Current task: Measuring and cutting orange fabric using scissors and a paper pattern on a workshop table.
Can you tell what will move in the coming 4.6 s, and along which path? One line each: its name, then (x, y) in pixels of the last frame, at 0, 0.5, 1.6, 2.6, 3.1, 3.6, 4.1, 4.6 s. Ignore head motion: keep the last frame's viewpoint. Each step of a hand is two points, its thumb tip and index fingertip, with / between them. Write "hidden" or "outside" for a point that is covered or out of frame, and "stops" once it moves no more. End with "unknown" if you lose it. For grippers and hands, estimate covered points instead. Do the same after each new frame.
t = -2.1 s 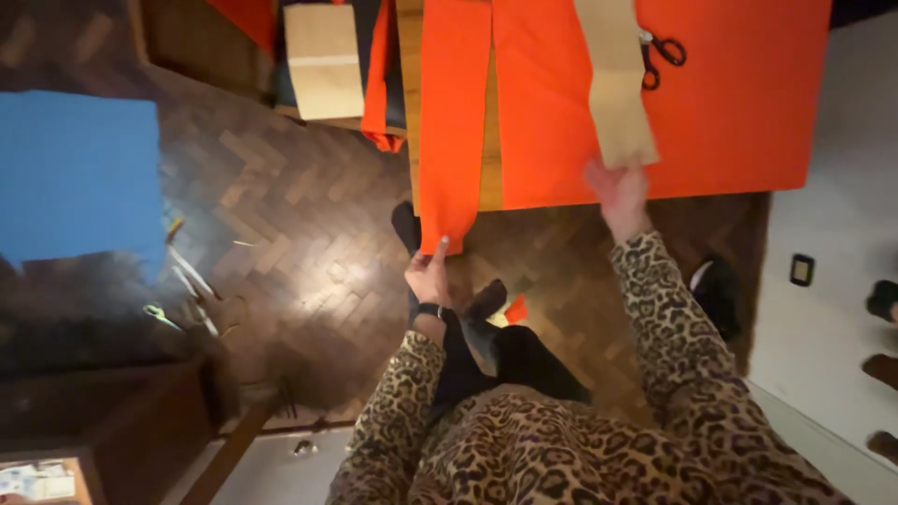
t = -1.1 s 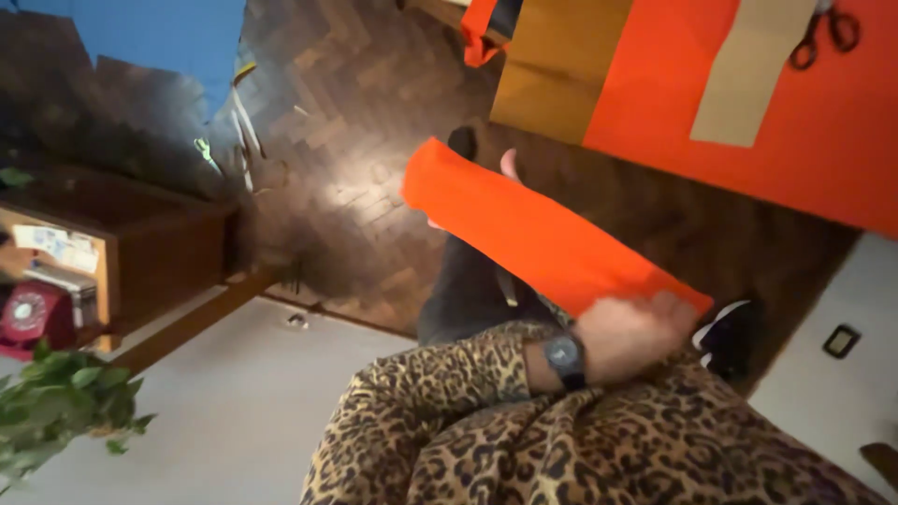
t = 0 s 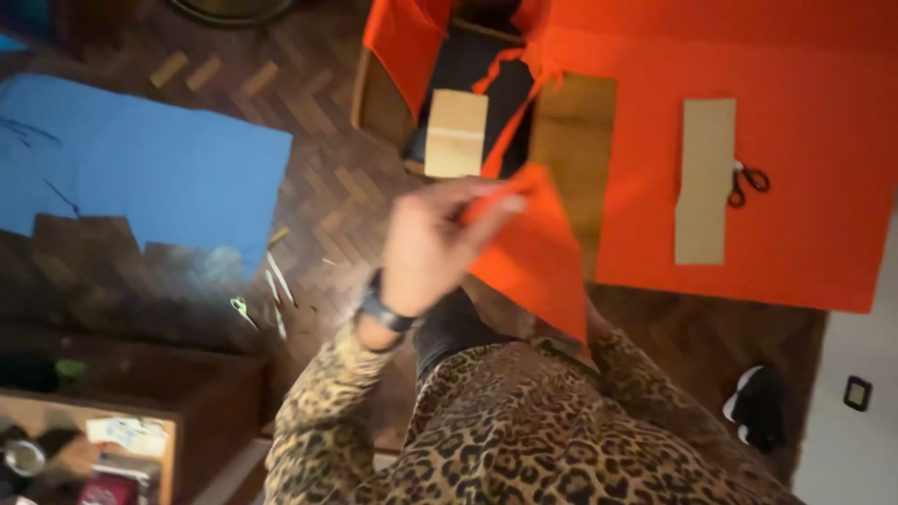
orange fabric strip: (536, 252) (340, 77) (381, 100) stops
narrow paper pattern strip: (704, 180) (704, 180) (704, 180) (663, 178) (662, 179) (675, 194) (614, 164) (620, 114)
left hand: (515, 209)/(512, 191) (225, 33)/(221, 43) (528, 183)/(520, 176) (576, 292)/(558, 286) (610, 279)/(592, 267) (514, 229)/(502, 221) (578, 199)/(597, 183) (574, 134)/(586, 114)
right hand: (564, 270)/(554, 263) (452, 111)/(452, 111) (634, 256)/(638, 260) (676, 205)/(683, 204) (666, 203)/(681, 204) (659, 214)/(662, 221) (591, 243)/(605, 223) (582, 209)/(586, 201)

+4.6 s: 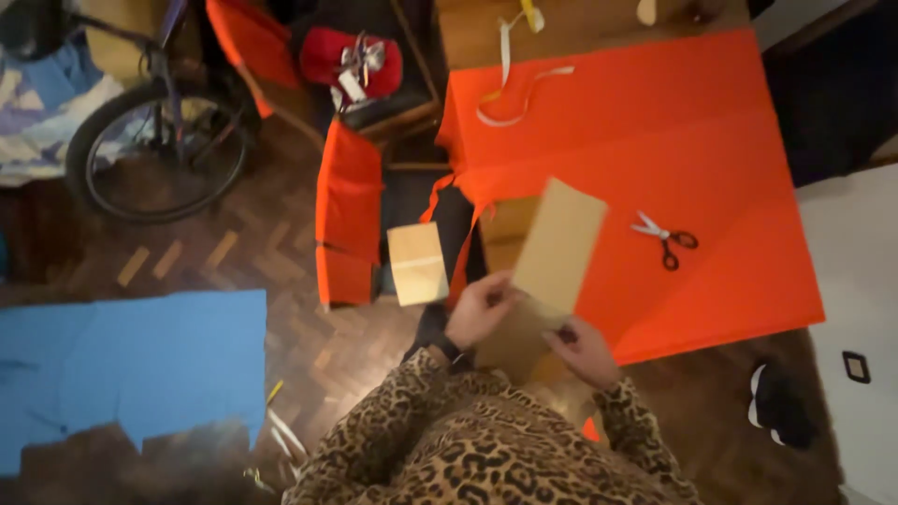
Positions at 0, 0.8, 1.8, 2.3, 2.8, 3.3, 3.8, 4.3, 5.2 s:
narrow paper pattern strip: (551, 267) (476, 31) outside outside stops
left hand: (520, 297)/(524, 274) (457, 38)/(455, 27) outside outside outside outside outside (534, 68)/(536, 42) (501, 132)/(497, 125)
right hand: (550, 335)/(550, 322) (550, 131)/(577, 120) (544, 132)/(572, 125) (544, 131)/(570, 125) (544, 114)/(571, 107) (544, 119)/(572, 111) (545, 130)/(576, 123) (546, 124)/(575, 112) (548, 121)/(579, 114)

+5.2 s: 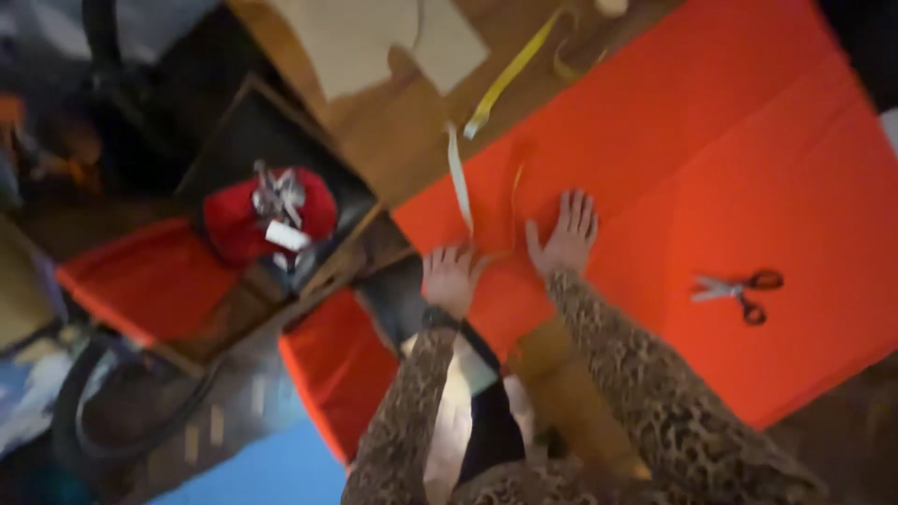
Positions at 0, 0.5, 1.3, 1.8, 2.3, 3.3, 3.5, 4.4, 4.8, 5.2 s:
wide paper pattern with white tape stripe: (440, 362) (440, 362) (440, 362) (440, 362) (444, 348) outside outside outside outside outside
yellow and white measuring tape: (460, 175) (578, 465) outside outside hidden hidden outside outside outside outside
left hand: (480, 265)/(470, 253) outside outside (460, 411)/(453, 409) (438, 351)/(432, 371) outside outside outside outside outside
right hand: (530, 216)/(566, 192) (614, 454)/(606, 392) outside outside unknown

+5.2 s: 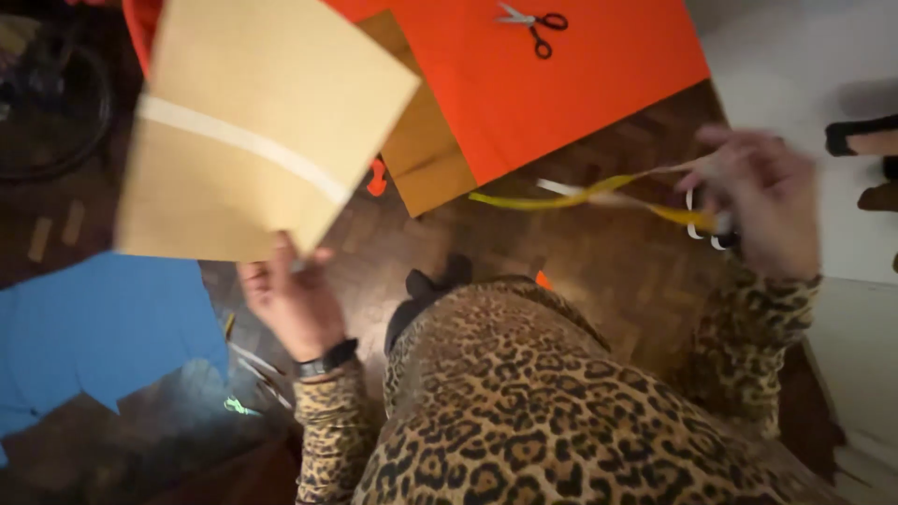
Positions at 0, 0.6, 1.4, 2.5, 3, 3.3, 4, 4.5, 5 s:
wide paper pattern with white tape stripe: (253, 133) (625, 56) (863, 28) (803, 97) (798, 108) (639, 125) (537, 121) (514, 136) (509, 135)
yellow and white measuring tape: (617, 189) (626, 226) (823, 157) hidden hidden (815, 143) (691, 195) (695, 208) (692, 186)
left hand: (278, 239)/(267, 235) (567, 183)/(549, 168) (752, 175)/(724, 170) (766, 151)/(748, 128) (766, 172)/(743, 144) (612, 192)/(594, 184) (539, 162)/(529, 175) (525, 167)/(521, 185) (522, 168)/(517, 186)
right hand: (730, 152)/(709, 142) (615, 134)/(604, 136) (836, 111)/(825, 124) (839, 110)/(824, 112) (849, 110)/(838, 115) (841, 103)/(817, 109) (781, 186)/(775, 200) (757, 194)/(765, 207) (764, 190)/(762, 204)

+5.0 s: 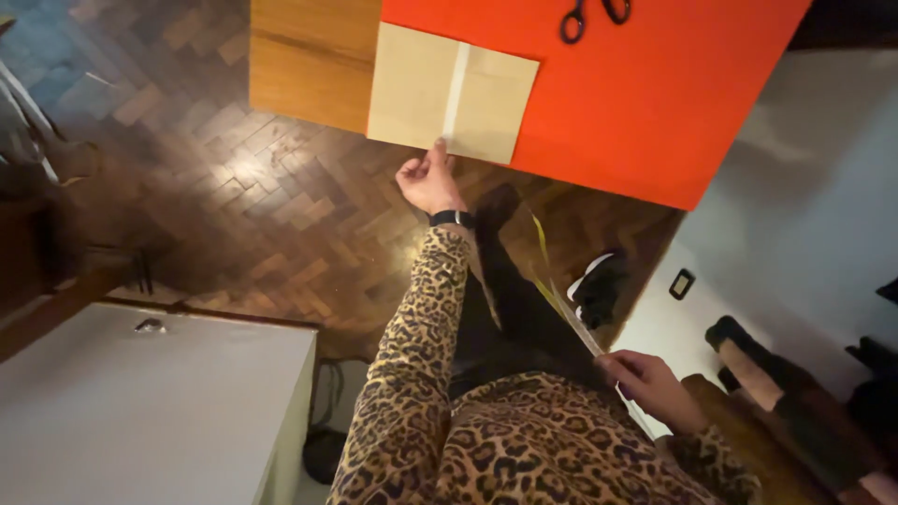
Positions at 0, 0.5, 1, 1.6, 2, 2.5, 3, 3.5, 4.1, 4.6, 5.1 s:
yellow and white measuring tape: (564, 302) (564, 295) (584, 310) (662, 315) (592, 288) hidden hidden hidden hidden outside hidden
black-handled scissors: (589, 14) (589, 14) (589, 14) (589, 14) (589, 14) (589, 14) outside outside outside outside (587, 137)
left hand: (436, 143)/(417, 158) (432, 139)/(411, 154) (434, 139)/(412, 152) (639, 376)/(645, 354) (667, 415)/(655, 370) unknown
right hand: (606, 362)/(595, 367) (603, 364)/(591, 363) (610, 354)/(601, 359) (849, 324)/(800, 308) (764, 255)/(763, 215) (585, 53)/(605, 29) (551, 31)/(572, 15) (566, 16)/outside (573, 37)/(589, 42) (571, 37)/(592, 35) (546, 167)/(558, 177)

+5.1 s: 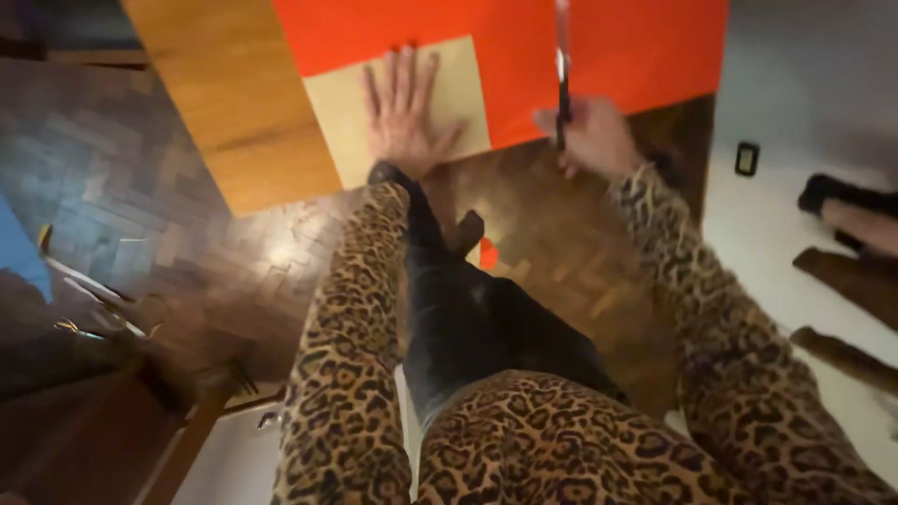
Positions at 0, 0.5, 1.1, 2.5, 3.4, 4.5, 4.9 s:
black-handled scissors: (563, 77) (507, 212) (501, 194) (500, 182) (497, 171) (495, 153) (496, 150)
left hand: (465, 122)/(427, 53) (474, 148)/(427, 51) stops
right hand: (538, 123)/(556, 126) (497, 240)/(505, 252) (493, 228)/(506, 238) (482, 209)/(504, 235) (481, 196)/(498, 226) (477, 177)/(499, 210) (479, 174)/(499, 208)

